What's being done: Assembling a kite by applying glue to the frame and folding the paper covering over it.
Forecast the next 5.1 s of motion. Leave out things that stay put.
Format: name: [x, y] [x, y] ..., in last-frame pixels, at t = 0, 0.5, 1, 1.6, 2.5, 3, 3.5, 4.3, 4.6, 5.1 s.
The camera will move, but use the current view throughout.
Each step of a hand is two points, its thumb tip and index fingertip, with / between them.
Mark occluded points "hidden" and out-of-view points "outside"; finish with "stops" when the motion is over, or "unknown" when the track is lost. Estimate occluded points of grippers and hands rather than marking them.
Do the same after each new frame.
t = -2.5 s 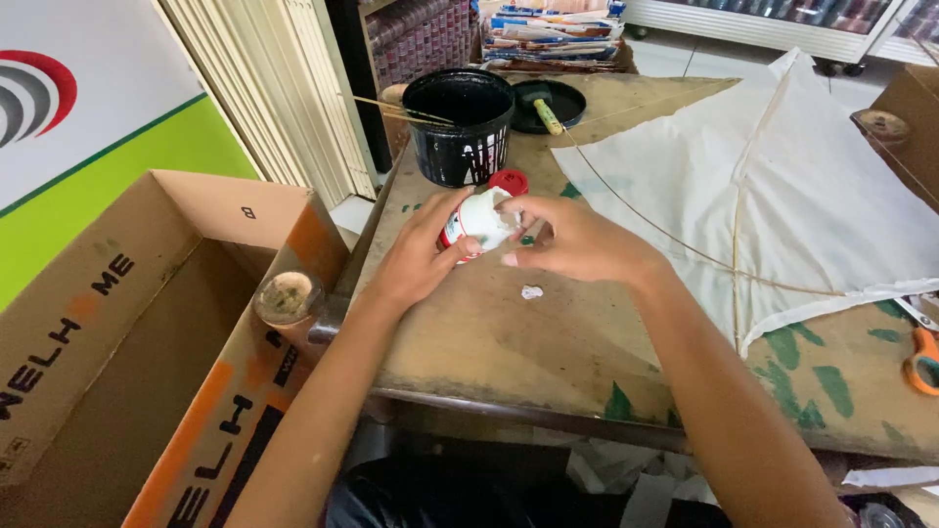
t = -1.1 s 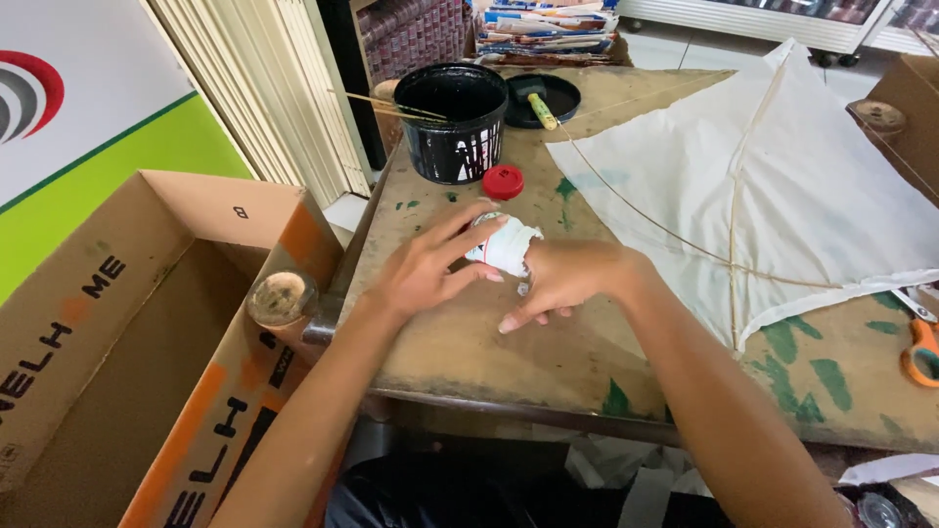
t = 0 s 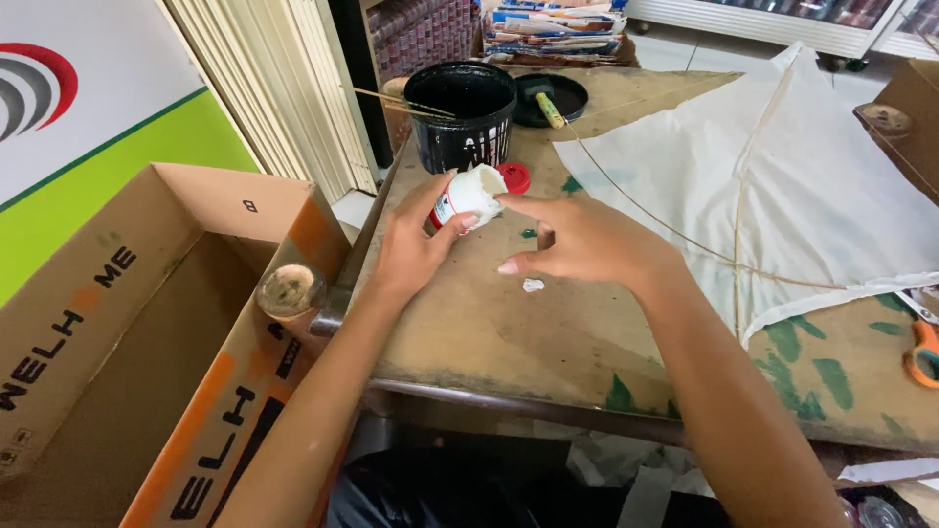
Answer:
right hand: [508, 272]/[496, 195] [513, 242]/[498, 179] [507, 251]/[505, 215] [508, 239]/[501, 193] [510, 252]/[500, 197] [509, 253]/[495, 195] [509, 255]/[496, 209] [507, 251]/[496, 195] [510, 251]/[505, 199] [501, 267]/[492, 205]

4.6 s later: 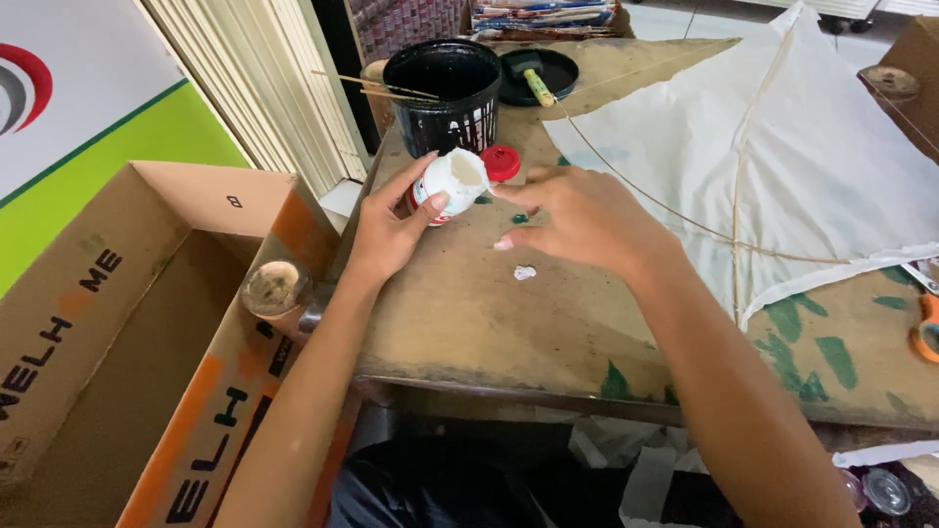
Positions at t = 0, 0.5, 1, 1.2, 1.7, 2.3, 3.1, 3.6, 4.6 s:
white glue jar with red label: [449, 185] [457, 191] [455, 189] [456, 190] [454, 192] [430, 198] stops
white paper kite with bamboo frame: [738, 163] [738, 163] [738, 163] [738, 163] [738, 163] [738, 163] [748, 169] [753, 175] [773, 189]
left hand: [446, 199]/[434, 157] [460, 210]/[445, 162] [453, 207]/[442, 163] [455, 205]/[444, 161] [451, 196]/[435, 156] [491, 192]/[494, 198] [571, 208]/[573, 200] [534, 219]/[545, 173] [545, 237]/[555, 205]
right hand: [500, 241]/[493, 187] [491, 259]/[480, 194] [504, 228]/[488, 173] [498, 240]/[477, 184] [523, 186]/[512, 136] [648, 258]/[628, 209] [714, 295]/[683, 227] [605, 246]/[574, 188] [666, 288]/[635, 223]

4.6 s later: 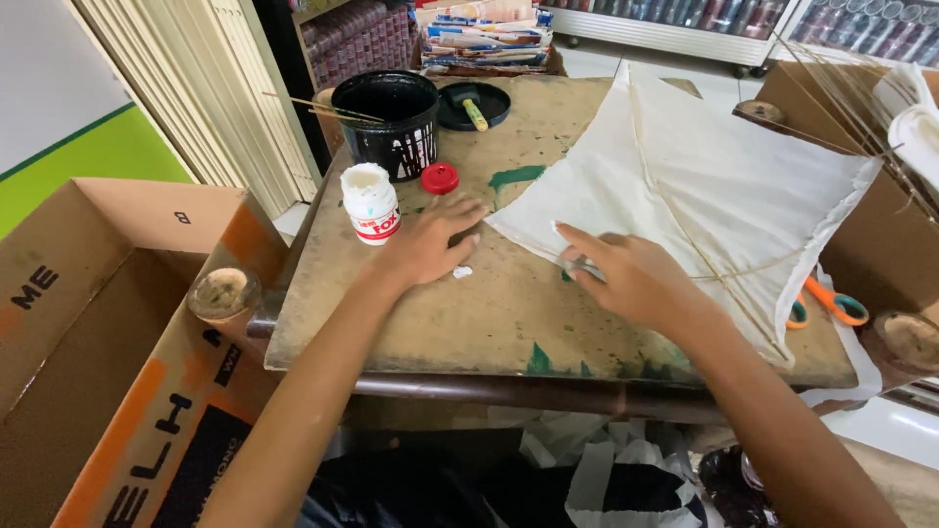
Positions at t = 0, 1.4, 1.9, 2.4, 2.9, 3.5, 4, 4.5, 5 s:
left hand: [479, 238]/[489, 211] [482, 245]/[490, 223] stops
right hand: [579, 275]/[551, 221] [531, 229]/[512, 191] [523, 240]/[507, 203] [524, 249]/[505, 209] [524, 257]/[513, 207] [518, 265]/[505, 229] [529, 273]/[522, 230] [536, 274]/[529, 247] [534, 275]/[524, 232]

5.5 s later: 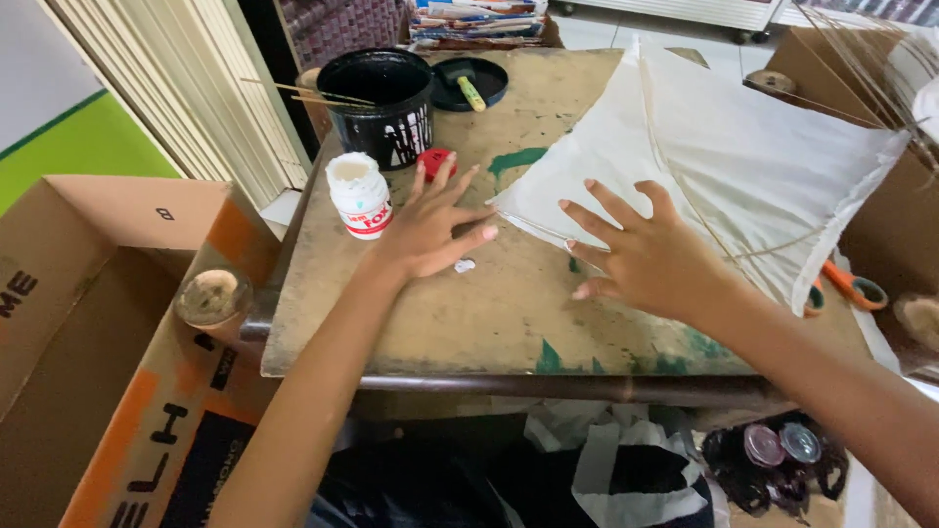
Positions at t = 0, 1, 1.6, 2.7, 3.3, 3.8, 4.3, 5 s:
left hand: [500, 234]/[494, 216] [510, 230]/[505, 219] [502, 224]/[506, 218] [551, 263]/[543, 237] [552, 267]/[539, 238] [554, 250]/[544, 235] [544, 246]/[541, 213] [342, 188]/[344, 155]
right hand: [576, 297]/[579, 249] [545, 260]/[531, 207] [550, 276]/[536, 236] [600, 276]/[578, 223] [589, 292]/[573, 250] [632, 284]/[603, 241] [594, 268]/[579, 220] [417, 183]/[399, 144]

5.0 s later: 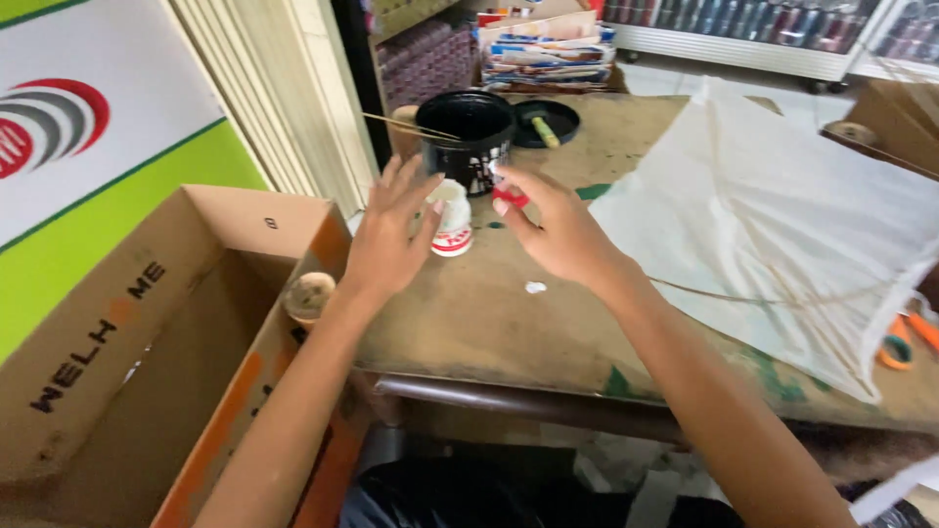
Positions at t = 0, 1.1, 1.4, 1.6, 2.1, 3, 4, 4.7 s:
white glue jar with red label: [450, 219] [502, 229] [501, 228] [499, 226] [494, 227] [491, 226] [494, 225] [479, 229]
left hand: [438, 206]/[442, 179] [502, 257]/[496, 202] [502, 256]/[495, 204] [498, 253]/[488, 201] [497, 251]/[485, 201] [495, 249]/[483, 199] [494, 248]/[485, 200] [451, 221]/[422, 172]
right hand: [505, 207]/[493, 172] [535, 268]/[515, 241] [533, 265]/[515, 239] [536, 263]/[511, 226] [535, 262]/[512, 209] [539, 255]/[515, 214] [542, 254]/[516, 222] [596, 254]/[578, 211]

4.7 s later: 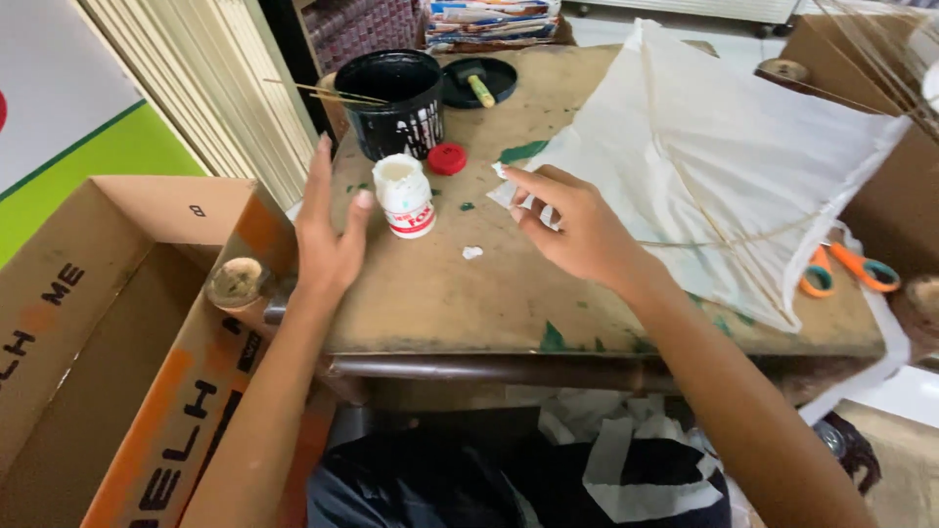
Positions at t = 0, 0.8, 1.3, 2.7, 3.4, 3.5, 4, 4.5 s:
white paper kite with bamboo frame: [681, 166] [700, 166] [695, 164] [697, 168] [698, 172] [697, 172] [705, 175] [710, 173]
left hand: [367, 192]/[326, 140] [586, 249]/[608, 221] [566, 254]/[596, 218] [592, 263]/[584, 218] [596, 268]/[585, 225] [598, 269]/[590, 228] [598, 269]/[582, 230] [594, 263]/[588, 219]
right hand: [521, 214]/[497, 170] [718, 277]/[684, 242] [695, 255]/[638, 244] [620, 299]/[606, 259] [663, 318]/[645, 265] [655, 317]/[639, 269] [718, 351]/[715, 311] [712, 294]/[675, 253]

